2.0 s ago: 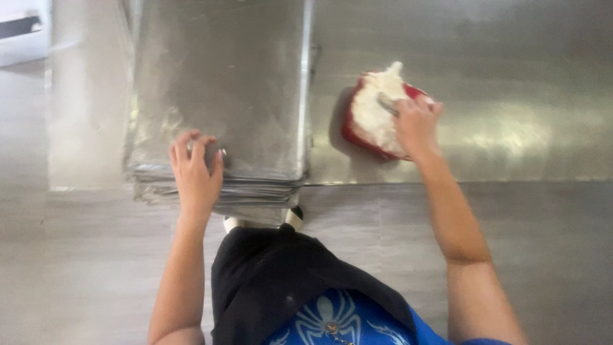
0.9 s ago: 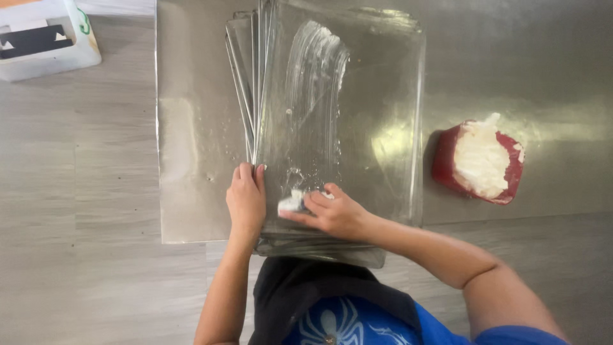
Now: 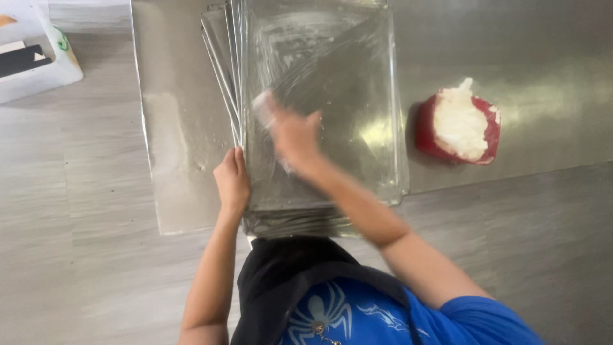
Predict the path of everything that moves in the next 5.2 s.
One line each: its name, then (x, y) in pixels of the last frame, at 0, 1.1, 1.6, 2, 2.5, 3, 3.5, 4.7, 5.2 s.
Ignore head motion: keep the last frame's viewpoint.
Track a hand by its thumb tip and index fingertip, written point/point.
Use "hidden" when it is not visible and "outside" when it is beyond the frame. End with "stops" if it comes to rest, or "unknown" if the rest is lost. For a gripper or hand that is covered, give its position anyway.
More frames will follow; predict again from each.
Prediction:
grease-covered hand brush: (269, 115) (370, 122) (501, 197) (577, 210) (513, 153) (243, 151) (225, 94) (322, 56) (279, 144)
metal baking tray: (321, 103) (315, 112) (392, 111) (514, 134) (527, 130) stops
metal baking tray: hidden hidden (262, 121) (262, 121) (262, 121) (262, 121) (276, 129) (288, 121) (293, 145)
left hand: (238, 147)/(242, 160) (254, 163)/(248, 175) (343, 179)/(339, 153) (503, 160)/(498, 145) (443, 179)/(447, 158) (211, 179)/(199, 178) (204, 177)/(195, 177) (214, 174)/(207, 176) (223, 185)/(217, 185)
right hand: (285, 131)/(269, 104) (371, 141)/(385, 108) (505, 199)/(522, 171) (587, 212)/(600, 193) (520, 155)/(520, 128) (250, 161)/(228, 132) (245, 98)/(218, 79) (315, 62)/(325, 44) (287, 159)/(294, 128)

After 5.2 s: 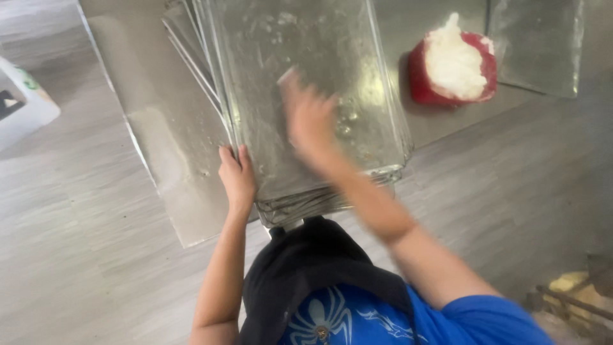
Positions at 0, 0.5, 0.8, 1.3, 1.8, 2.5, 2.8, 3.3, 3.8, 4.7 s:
grease-covered hand brush: (290, 88) (268, 161) (383, 89) (393, 97) (547, 79) (466, 55) (417, 69) (286, 100) (269, 54) (188, 19)
metal baking tray: (305, 86) (311, 95) (305, 99) (304, 80) (480, 37) (523, 17) stops
metal baking tray: hidden hidden hidden hidden (303, 80) (303, 80) (303, 80) (303, 80) (265, 57) (256, 44)
left hand: (243, 146)/(236, 149) (236, 152)/(240, 156) (247, 151)/(236, 144) (255, 125)/(240, 132) (433, 38)/(402, 39) (429, 43)/(419, 19) (388, 100)/(363, 91) (235, 125)/(201, 123) (221, 135)/(222, 143) (217, 137)/(223, 147)
right hand: (301, 104)/(302, 65) (280, 168)/(271, 139) (380, 106)/(390, 71) (389, 98)/(411, 66) (548, 76)/(584, 55) (473, 62)/(499, 19) (414, 80)/(412, 44) (304, 99)/(281, 75) (286, 61)/(256, 44) (210, 24)/(181, 23)

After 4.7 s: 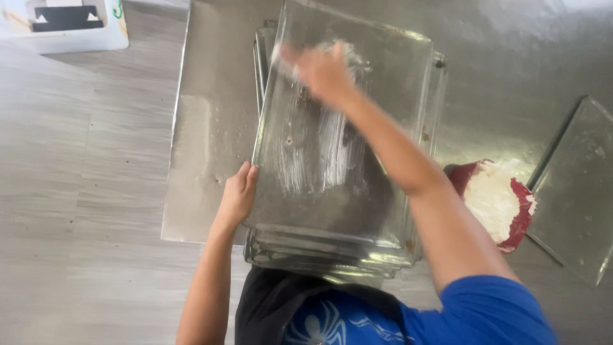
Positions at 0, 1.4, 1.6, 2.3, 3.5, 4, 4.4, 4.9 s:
grease-covered hand brush: (286, 60) (406, 104) (311, 147) (342, 195) (571, 305) (492, 202) (312, 153) (276, 193)
metal baking tray: (340, 125) (332, 128) (338, 139) (328, 141) (551, 195) (575, 193) stops
metal baking tray: hidden hidden hidden hidden (347, 169) (347, 169) (347, 169) (337, 140)
left hand: (252, 168)/(252, 177) (248, 166)/(247, 180) (236, 166)/(253, 173) (239, 165)/(251, 176) (517, 207)/(510, 195) (313, 184)/(300, 172) (253, 181)/(246, 177) (250, 173)/(248, 180)
right hand: (302, 72)/(279, 62) (399, 104)/(413, 81) (312, 152)/(320, 123) (343, 201)/(356, 178) (575, 308)/(605, 301) (480, 209)/(501, 182) (331, 159)/(315, 139) (299, 194)/(265, 191)

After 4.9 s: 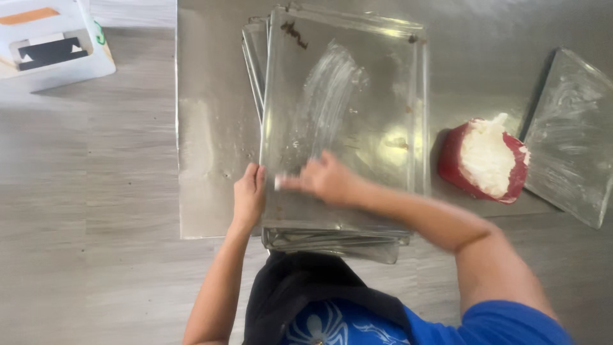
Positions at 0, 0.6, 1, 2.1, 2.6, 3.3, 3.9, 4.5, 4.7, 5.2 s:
grease-covered hand brush: (287, 182) (279, 132) (410, 49) (376, 194) (420, 174) (593, 219) (547, 154) (416, 82) (349, 157) (337, 114)
metal baking tray: (340, 120) (341, 120) (338, 121) (324, 149) (341, 142) (566, 131) outside stops
metal baking tray: hidden hidden hidden hidden hidden (422, 120) (422, 120) (422, 120) (422, 120) (408, 92)
left hand: (260, 167)/(258, 175) (257, 164)/(258, 175) (262, 168)/(258, 179) (236, 175)/(252, 186) (272, 188)/(267, 168) (526, 141)/(523, 130) (507, 126)/(515, 103) (320, 153)/(302, 146) (317, 147)/(304, 140) (312, 141)/(306, 145)
right hand: (310, 180)/(277, 182) (294, 136)/(269, 119) (399, 59)/(419, 26) (368, 200)/(380, 176) (422, 173)/(443, 150) (597, 228)/(608, 208) (539, 174)/(563, 145) (415, 106)/(420, 72) (361, 167)/(343, 148) (355, 125)/(335, 110)

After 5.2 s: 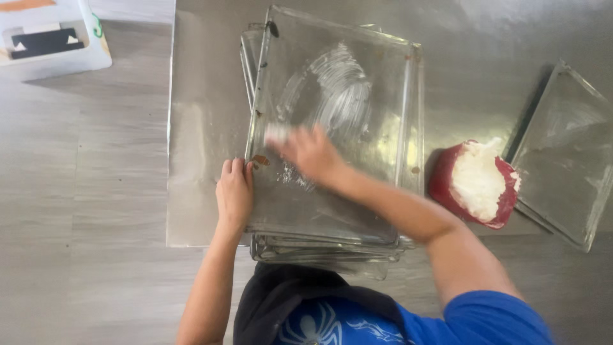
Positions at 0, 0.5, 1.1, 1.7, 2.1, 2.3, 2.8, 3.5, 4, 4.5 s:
grease-covered hand brush: (280, 137) (276, 52) (280, 132) (262, 191) (245, 195) (339, 166) (479, 210) (535, 234) (470, 148) (388, 141)
metal baking tray: (330, 127) (335, 124) (341, 131) (324, 155) (318, 160) (313, 153) (441, 171) (583, 182) stops
left hand: (251, 165)/(247, 168) (257, 163)/(250, 174) (248, 158)/(253, 171) (223, 170)/(248, 183) (213, 174)/(242, 185) (229, 169)/(238, 179) (345, 194)/(340, 178) (480, 145)/(496, 128) (347, 184)/(346, 172) (276, 183)/(246, 173)
right hand: (299, 148)/(277, 134) (286, 61)/(275, 23) (287, 148)/(289, 117) (272, 217)/(278, 183) (262, 207)/(262, 178) (341, 174)/(354, 146) (475, 208)/(514, 188) (529, 236)/(566, 215) (469, 153)/(461, 128) (388, 147)/(396, 112)

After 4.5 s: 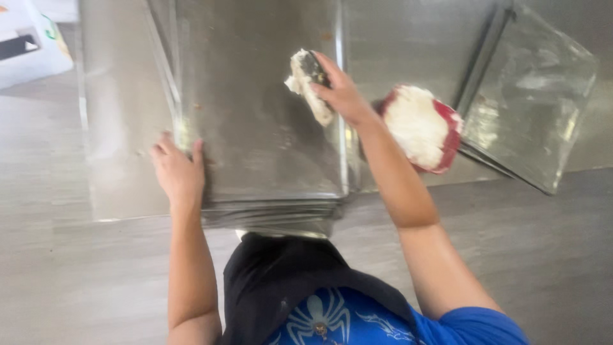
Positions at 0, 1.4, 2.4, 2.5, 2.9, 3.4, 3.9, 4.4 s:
grease-covered hand brush: (310, 84) (232, 4) (284, 56) (207, 125) (274, 114) (259, 162) (337, 157) (517, 201)
metal baking tray: (263, 91) (265, 103) (268, 87) (271, 91) (271, 107) (263, 120) (254, 109) (509, 124)
left hand: (200, 139)/(167, 132) (190, 147)/(190, 156) (195, 140)/(197, 151) (188, 135)/(196, 150) (173, 139)/(195, 157) (163, 142)/(195, 155) (193, 163)/(179, 128) (432, 113)/(430, 100)
right hand: (310, 90)/(314, 54) (243, 21)/outside (290, 50)/(296, 70) (212, 123)/(194, 101) (267, 118)/(276, 98) (263, 167)/(272, 151) (339, 158)/(363, 132) (523, 206)/(532, 186)

